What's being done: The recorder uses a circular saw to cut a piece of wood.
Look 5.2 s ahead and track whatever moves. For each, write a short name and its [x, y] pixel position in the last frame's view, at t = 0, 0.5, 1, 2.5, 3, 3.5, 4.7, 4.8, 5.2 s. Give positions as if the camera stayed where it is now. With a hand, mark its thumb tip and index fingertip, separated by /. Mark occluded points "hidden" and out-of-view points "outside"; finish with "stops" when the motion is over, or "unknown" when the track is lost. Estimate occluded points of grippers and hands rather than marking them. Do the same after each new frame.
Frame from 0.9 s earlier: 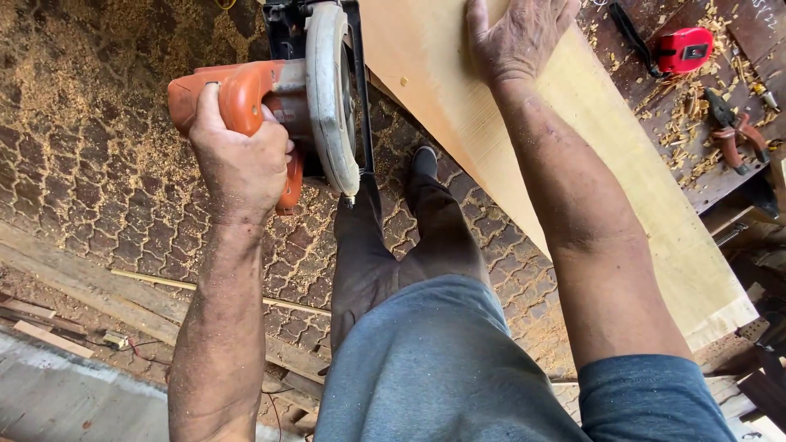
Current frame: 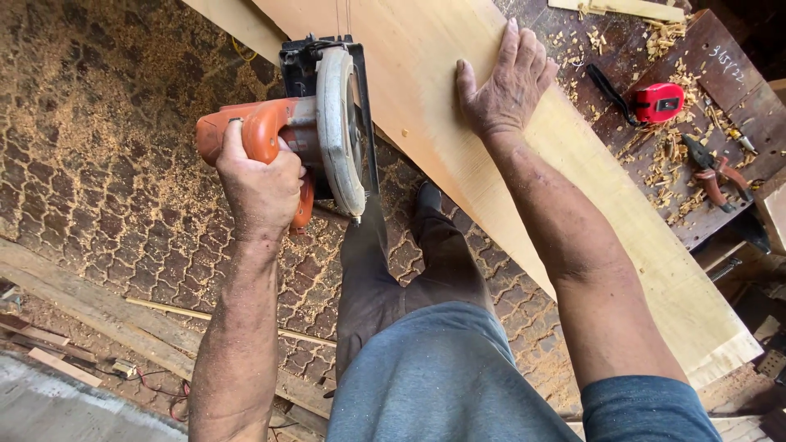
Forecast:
orange and silver circular saw: [305, 130] [304, 113] [305, 89] [311, 24] [319, 4] outside outside outside outside
left hand: [284, 143]/[273, 124] [282, 124]/[272, 107] [282, 101]/[272, 82] [276, 28]/outside [284, 5]/outside outside outside outside outside
right hand: [464, 64]/[518, 20] [464, 66]/[519, 19] [466, 63]/[521, 18] [468, 70]/[527, 24] [470, 74]/[527, 28] [469, 78]/[526, 33] [472, 85]/[528, 43] stops

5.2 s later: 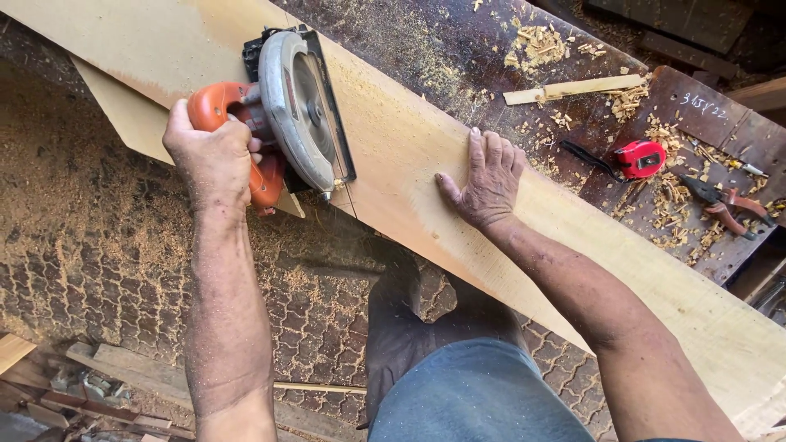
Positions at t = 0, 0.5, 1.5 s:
orange and silver circular saw: [270, 118] [266, 105] [260, 80]
left hand: [238, 124]/[224, 98] [232, 109]/[219, 76] [225, 85]/[215, 51]
right hand: [438, 178]/[477, 131] [439, 182]/[477, 136] [440, 195]/[479, 149]

